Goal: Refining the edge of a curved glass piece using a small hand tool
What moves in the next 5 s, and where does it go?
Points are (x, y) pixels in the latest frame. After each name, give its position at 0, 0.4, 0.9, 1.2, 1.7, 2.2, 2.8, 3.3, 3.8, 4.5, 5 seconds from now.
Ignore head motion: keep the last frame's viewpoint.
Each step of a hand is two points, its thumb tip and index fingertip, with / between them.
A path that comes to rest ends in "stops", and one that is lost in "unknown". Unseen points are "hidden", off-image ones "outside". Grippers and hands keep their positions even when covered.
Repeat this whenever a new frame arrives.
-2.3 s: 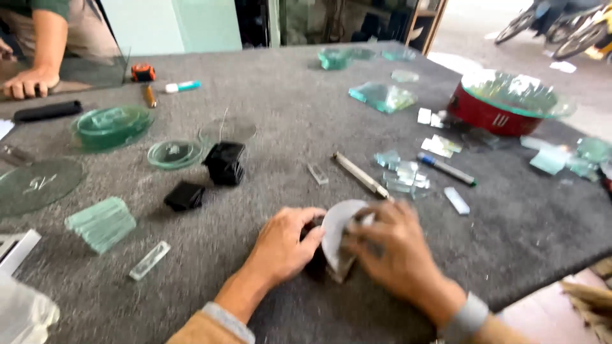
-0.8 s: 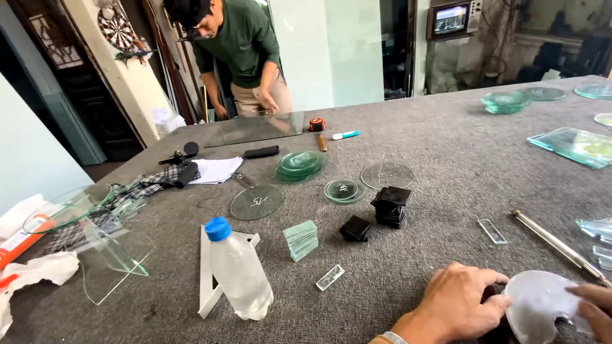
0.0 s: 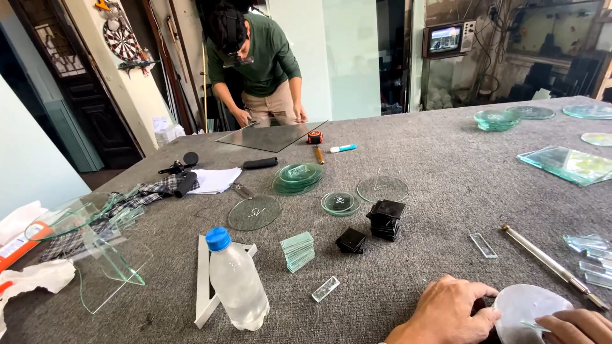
small rectangular glass strip: (535, 327) (530, 328) (529, 326) (540, 319) (528, 329) (540, 318) (532, 331) (533, 326) (526, 338) (531, 311) outside
right hand: (540, 326)/(535, 317) outside/(530, 323) (552, 323)/(535, 321) (551, 321)/(536, 316) (553, 327)/(532, 318) (561, 325)/(539, 320) (555, 327)/(539, 325) (551, 330)/(536, 318) outside/(528, 326) (553, 324)/(529, 318) (574, 332)/(541, 329)

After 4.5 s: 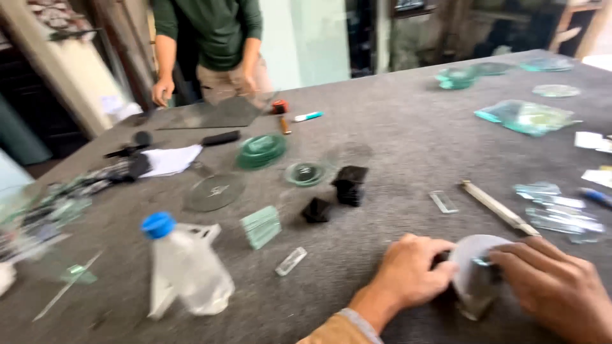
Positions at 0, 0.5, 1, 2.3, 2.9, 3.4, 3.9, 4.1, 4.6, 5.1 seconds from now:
small rectangular glass strip: (484, 261) (477, 295) (536, 261) outside outside outside outside (554, 296) (524, 280) (503, 271)
clear plastic water bottle with blue cap: (189, 267) (189, 267) (189, 267) outside outside outside (327, 234) (318, 239) stops
left hand: (453, 266)/(458, 252) (453, 263)/(459, 249) (432, 256)/(426, 222) outside outside outside (357, 257)/(322, 232) (343, 259)/(311, 232) (446, 311)/(447, 298) (455, 259)/(457, 266)
right hand: (502, 271)/(482, 268) (519, 277)/(491, 277) (545, 265)/(526, 263) outside outside outside unknown

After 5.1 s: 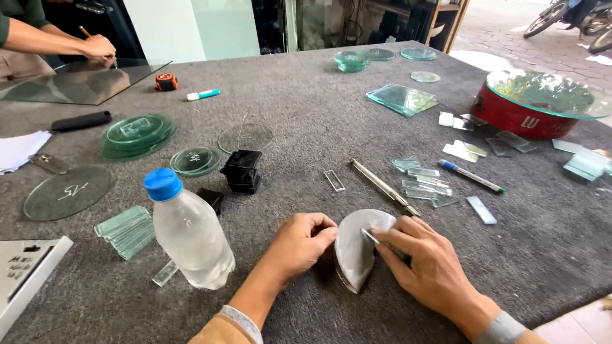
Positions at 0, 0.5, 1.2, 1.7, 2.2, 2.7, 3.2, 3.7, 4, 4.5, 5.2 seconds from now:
small rectangular glass strip: (372, 237) (367, 260) (380, 230) (373, 250) (380, 238) (366, 257) (369, 246) (376, 225) (367, 273) (379, 230) (385, 238)
right hand: (377, 250)/(368, 236) (378, 256)/(370, 241) (383, 249)/(383, 250) (381, 258)/(373, 246) (384, 249)/(377, 238) (376, 262)/(368, 253) (379, 251)/(376, 250) (376, 257)/(394, 272) (374, 260)/(395, 274) (392, 251)/(399, 255) (389, 242)/(381, 230)

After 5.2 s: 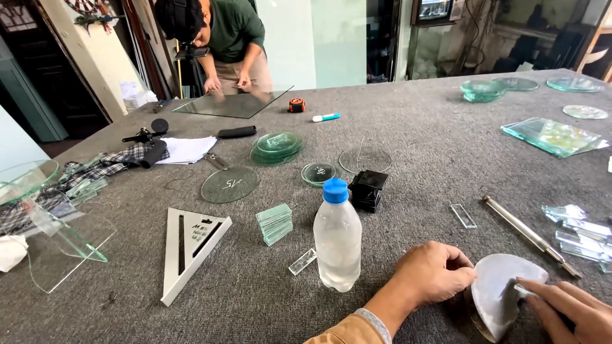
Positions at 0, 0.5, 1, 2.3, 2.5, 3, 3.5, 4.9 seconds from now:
small rectangular glass strip: (523, 290) (524, 295) (520, 287) (526, 287) (529, 300) (536, 291) (506, 311) (522, 297)
left hand: (474, 276)/(472, 276) (478, 279)/(469, 282) (476, 279)/(471, 278) (471, 274)/(467, 286) stops
right hand: (529, 297)/(519, 280) (523, 300)/(529, 301) (531, 301)/(527, 283) (532, 303)/(533, 303) (545, 309)/(541, 312) (527, 305)/(544, 319) (531, 312)/(550, 329) (521, 307)/(515, 289)

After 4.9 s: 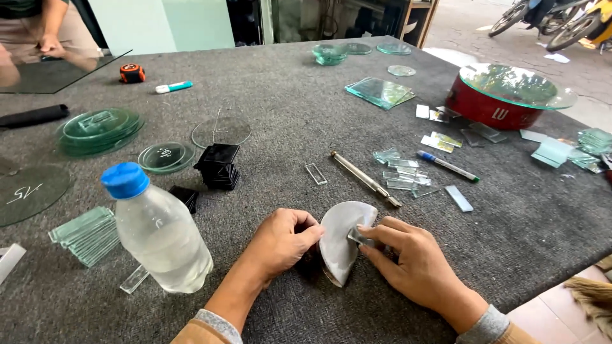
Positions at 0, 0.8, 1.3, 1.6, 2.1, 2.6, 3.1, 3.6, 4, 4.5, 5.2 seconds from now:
small rectangular glass strip: (361, 237) (350, 251) (369, 205) (345, 224) (334, 231) (340, 225) (327, 256) (346, 222) (363, 205) (359, 215) (327, 243)
left hand: (322, 230)/(320, 242) (323, 231)/(321, 242) (318, 231)/(317, 235) (308, 227)/(314, 231) (310, 226)/(314, 228) (312, 220)/(314, 230) stops
right hand: (361, 246)/(356, 231) (355, 255)/(354, 251) (378, 210)/(377, 207) (357, 226)/(346, 218) (354, 227)/(340, 227) (357, 222)/(340, 223) (357, 234)/(332, 239) (364, 218)/(347, 215) (363, 204)/(363, 203) (351, 220)/(360, 216) (353, 228)/(337, 231)

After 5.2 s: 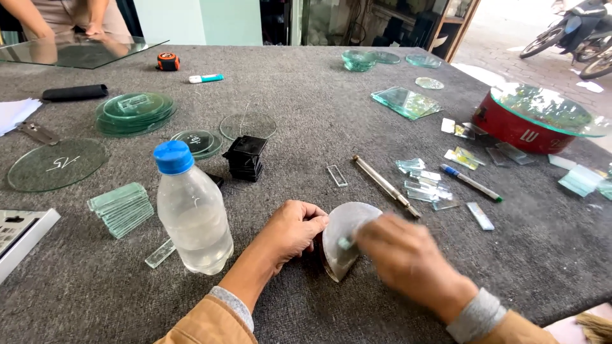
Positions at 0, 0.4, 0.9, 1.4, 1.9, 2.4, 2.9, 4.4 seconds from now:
small rectangular glass strip: (346, 243) (353, 243) (359, 241) (358, 234) (349, 251) (360, 226) hidden (356, 232)
right hand: (373, 231)/(357, 232) (376, 231)/(363, 231) (371, 245)/(359, 246) (385, 231)/(366, 231) (376, 252)/(356, 245) (372, 243)/(353, 232) (375, 232)/(357, 236) (368, 239)/(355, 224)

